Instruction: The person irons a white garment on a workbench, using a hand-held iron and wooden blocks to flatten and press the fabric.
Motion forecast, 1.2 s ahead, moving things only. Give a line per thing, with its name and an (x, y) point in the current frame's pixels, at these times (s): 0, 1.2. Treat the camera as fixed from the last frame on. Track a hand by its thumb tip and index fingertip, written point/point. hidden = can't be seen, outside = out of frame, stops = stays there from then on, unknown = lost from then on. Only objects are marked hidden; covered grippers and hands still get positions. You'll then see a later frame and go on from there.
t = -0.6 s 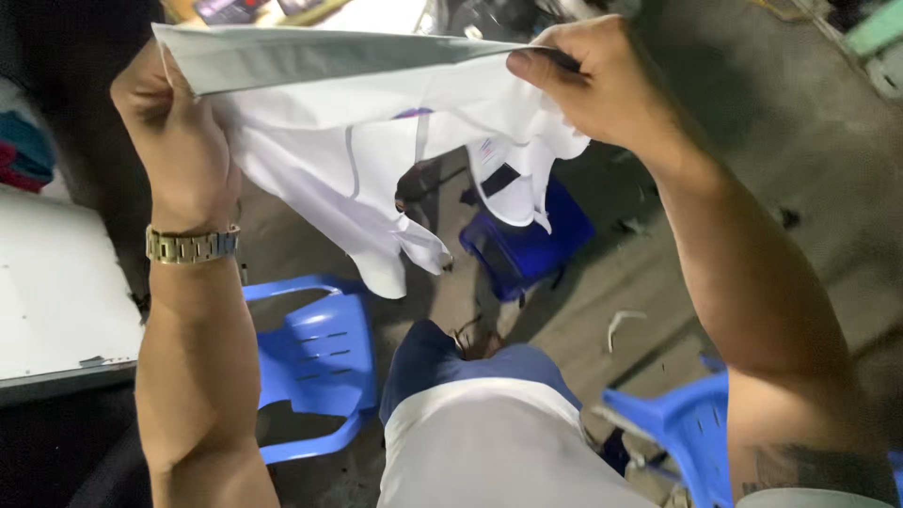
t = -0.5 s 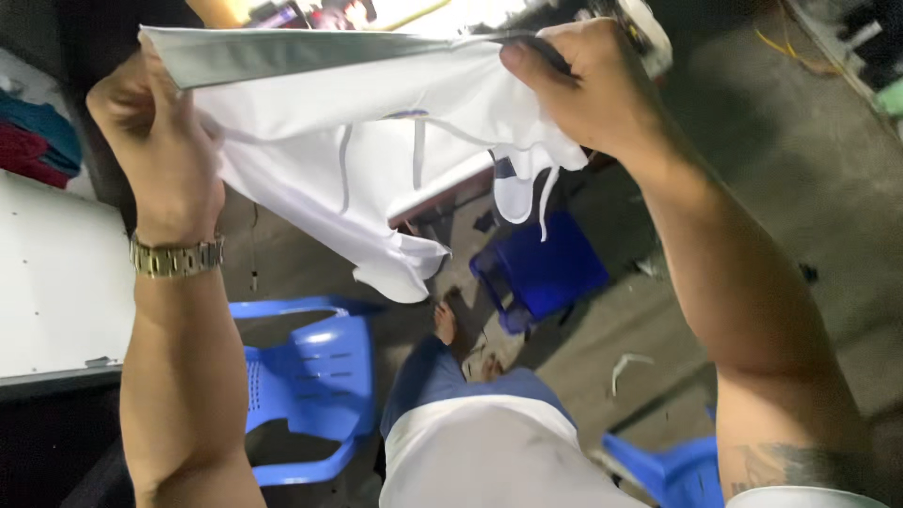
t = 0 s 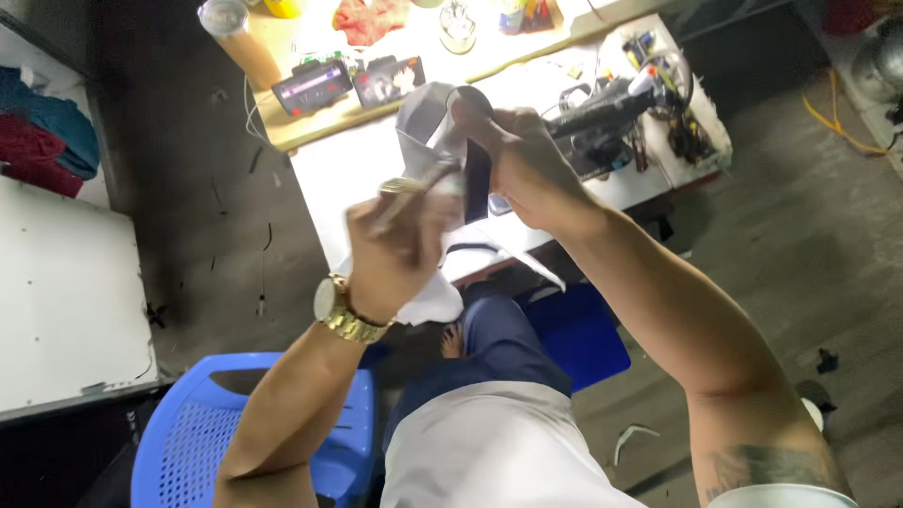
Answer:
white garment with grey band: (435, 205) (708, 52)
left hand: (448, 197)/(443, 198) (673, 215)/(684, 138)
right hand: (455, 104)/(449, 149) outside

